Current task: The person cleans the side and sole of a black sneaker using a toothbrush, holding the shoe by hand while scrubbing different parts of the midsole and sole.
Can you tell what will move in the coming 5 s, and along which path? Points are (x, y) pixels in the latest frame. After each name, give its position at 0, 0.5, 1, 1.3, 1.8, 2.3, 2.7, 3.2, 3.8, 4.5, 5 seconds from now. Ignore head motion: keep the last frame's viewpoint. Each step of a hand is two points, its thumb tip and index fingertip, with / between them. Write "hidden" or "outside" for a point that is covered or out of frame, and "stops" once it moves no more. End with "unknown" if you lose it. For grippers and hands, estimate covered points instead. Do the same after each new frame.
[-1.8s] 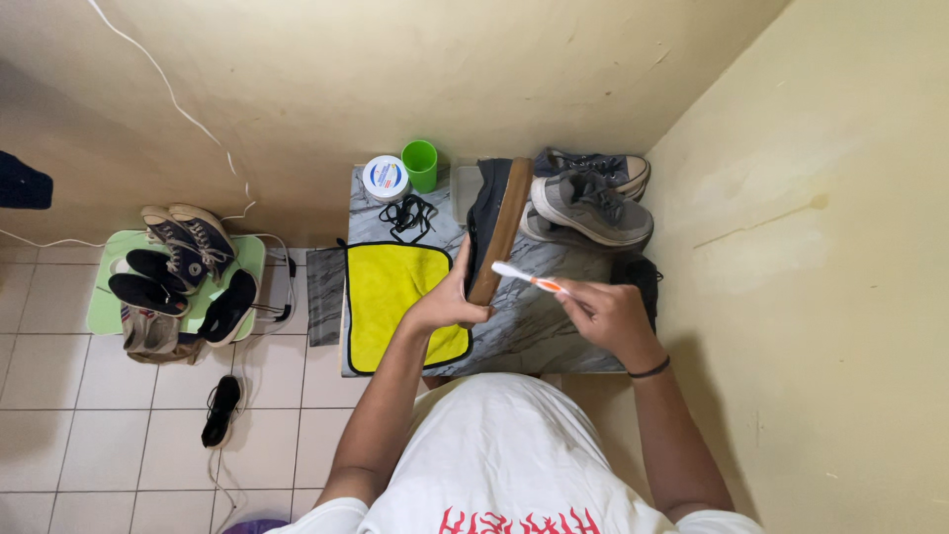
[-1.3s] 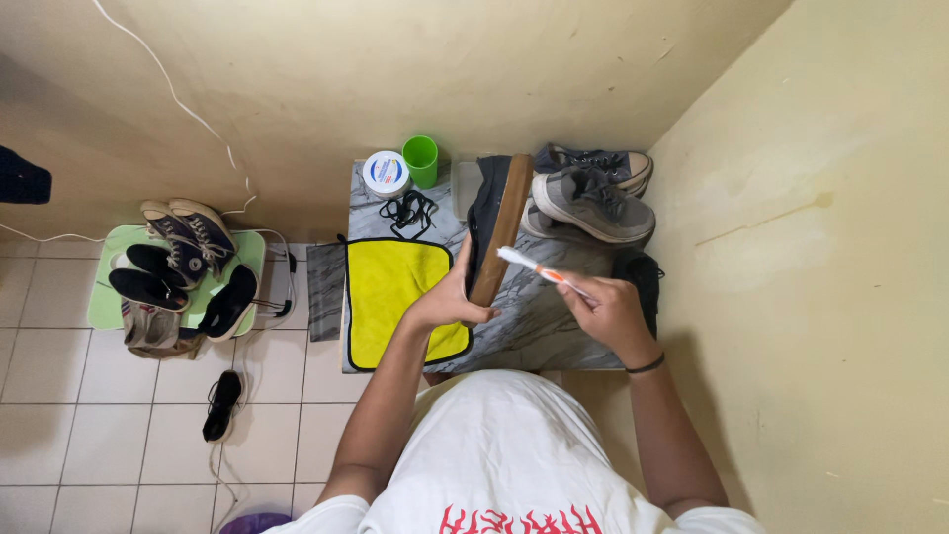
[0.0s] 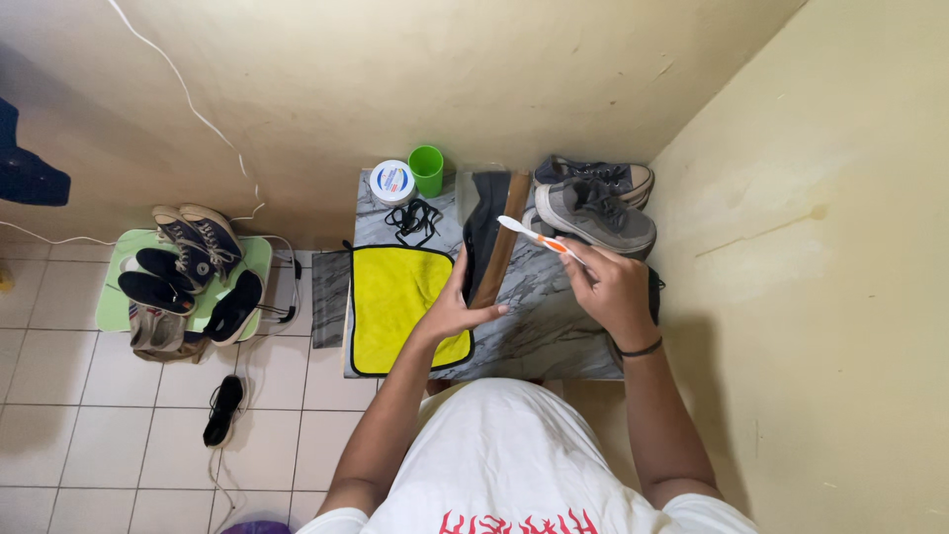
white and orange toothbrush: (546, 242) (555, 251) (553, 252) (545, 262) (551, 255) (556, 246) (569, 234) (566, 234) (540, 229) (538, 232) (546, 240)
left hand: (498, 316)/(460, 243) (496, 323)/(468, 246) (494, 316)/(467, 241) (495, 314)/(468, 239) (500, 310)/(474, 232) (494, 311)/(468, 236) (491, 312)/(466, 238) (494, 311)/(470, 239) (498, 291)/(477, 243) (518, 280)/(476, 231) (519, 286)/(488, 233)
right hand: (564, 257)/(557, 245) (572, 265)/(563, 257) (570, 266)/(560, 256) (564, 270)/(556, 262) (570, 264)/(562, 256) (577, 261)/(564, 251) (595, 253)/(581, 240) (591, 250)/(578, 239) (564, 241)/(547, 226) (554, 244)/(553, 238) (562, 250)/(560, 245)

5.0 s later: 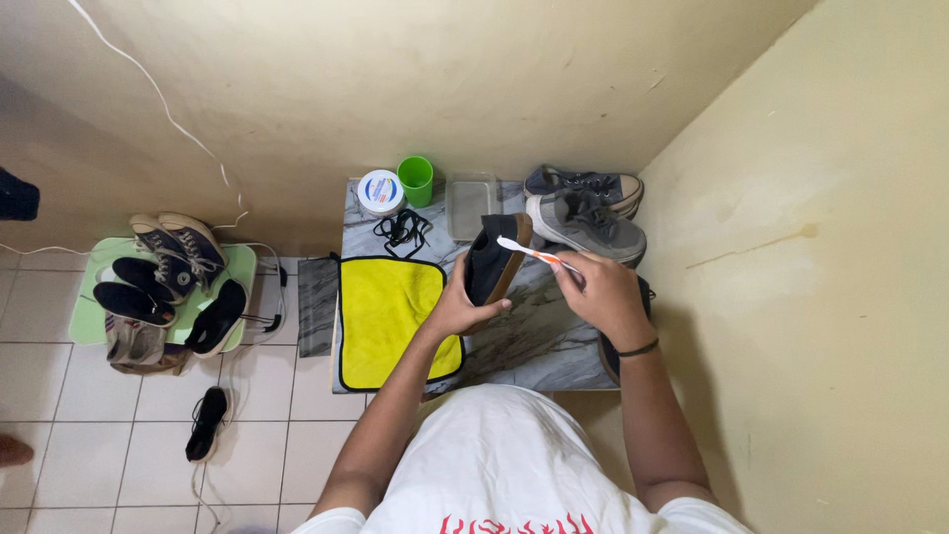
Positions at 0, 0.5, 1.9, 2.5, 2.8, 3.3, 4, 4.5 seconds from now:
black sneaker with gum sole: (495, 258) (479, 265) (487, 268) (490, 272) (477, 283) (463, 264) (506, 287) (512, 250)
white and orange toothbrush: (540, 257) (543, 273) (544, 282) (565, 263) (549, 282) (533, 262) (557, 273) (559, 261)
left hand: (512, 302)/(480, 247) (480, 284)/(462, 246) (480, 267)/(500, 250) (482, 266)/(504, 258) (476, 272)/(483, 261) (459, 292)/(489, 237) (471, 316)/(476, 269) (488, 285)/(476, 262)
right hand: (556, 267)/(553, 261) (558, 283)/(552, 273) (546, 286)/(571, 294) (569, 270)/(589, 285) (558, 278)/(576, 288) (523, 293)/(545, 286) (563, 302)/(582, 285) (567, 277)/(570, 266)

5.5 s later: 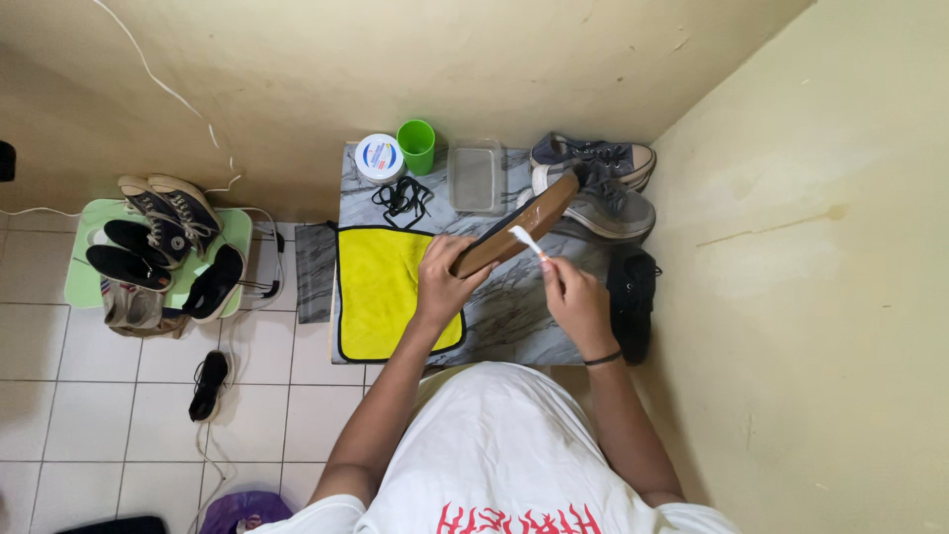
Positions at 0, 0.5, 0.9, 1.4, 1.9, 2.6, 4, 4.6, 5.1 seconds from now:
black sneaker with gum sole: (516, 225) (515, 227) (517, 230) (549, 247) (542, 250) (515, 254) (509, 217) stops
white and orange toothbrush: (535, 249) (513, 271) (545, 246) (628, 227) (625, 220) (582, 206) (542, 240) (514, 258) (529, 243)
left hand: (494, 263)/(478, 239) (493, 263)/(471, 216) (494, 264)/(496, 250) (524, 293)/(516, 273) (503, 266)/(497, 247) (504, 257)/(492, 259) (484, 245)/(459, 218) stops
right hand: (547, 266)/(543, 268) (522, 281)/(521, 279) (551, 259)/(548, 266) (550, 255)/(572, 234) (533, 265)/(560, 223) (519, 266)/(541, 226) (554, 255)/(549, 240) (528, 285)/(521, 261) (539, 268)/(536, 249)

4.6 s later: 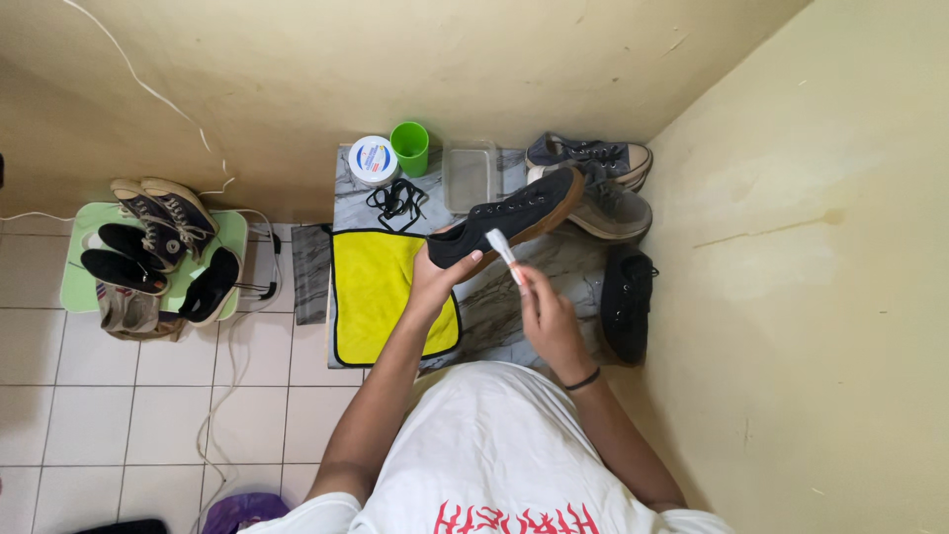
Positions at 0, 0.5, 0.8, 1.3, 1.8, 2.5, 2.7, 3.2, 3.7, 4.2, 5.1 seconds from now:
black sneaker with gum sole: (507, 218) (504, 216) (504, 216) (507, 221) (506, 215) (520, 221) (522, 220) (521, 228) (517, 236) (522, 246) (517, 238)
white and orange toothbrush: (510, 263) (525, 248) (512, 257) (527, 252) (545, 253) (552, 258) (537, 276) (533, 258) (554, 243) (545, 245) (570, 229)
left hand: (484, 251)/(456, 223) (480, 248)/(452, 220) (478, 247)/(451, 220) (483, 250)/(435, 209) (490, 260)/(458, 220) (497, 272)/(484, 237) (497, 273)/(486, 238) (475, 289)/(499, 264) (480, 281)/(499, 274) (492, 284)/(503, 292) (488, 276)/(503, 282)
right hand: (524, 290)/(517, 265) (535, 273)/(532, 254) (525, 278)/(517, 262) (536, 277)/(532, 255) (546, 281)/(545, 263) (555, 280)/(555, 264) (545, 293)/(541, 278) (552, 280)/(537, 256) (566, 268)/(564, 238) (553, 265)/(551, 247) (577, 255)/(580, 241)

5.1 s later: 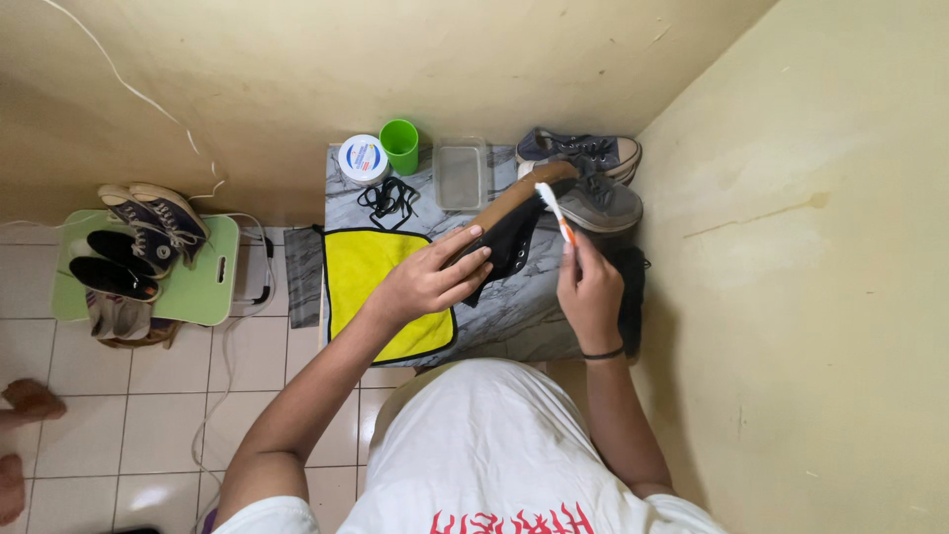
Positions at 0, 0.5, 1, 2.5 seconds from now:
white and orange toothbrush: (560, 220) (542, 230) (531, 230) (559, 217)
left hand: (479, 267)/(494, 272) (476, 265)/(485, 273) (475, 265)/(488, 273) (463, 303)/(486, 248)
right hand: (567, 245)/(570, 232) (558, 255)/(550, 229) (548, 256)/(538, 228) (570, 246)/(568, 222)

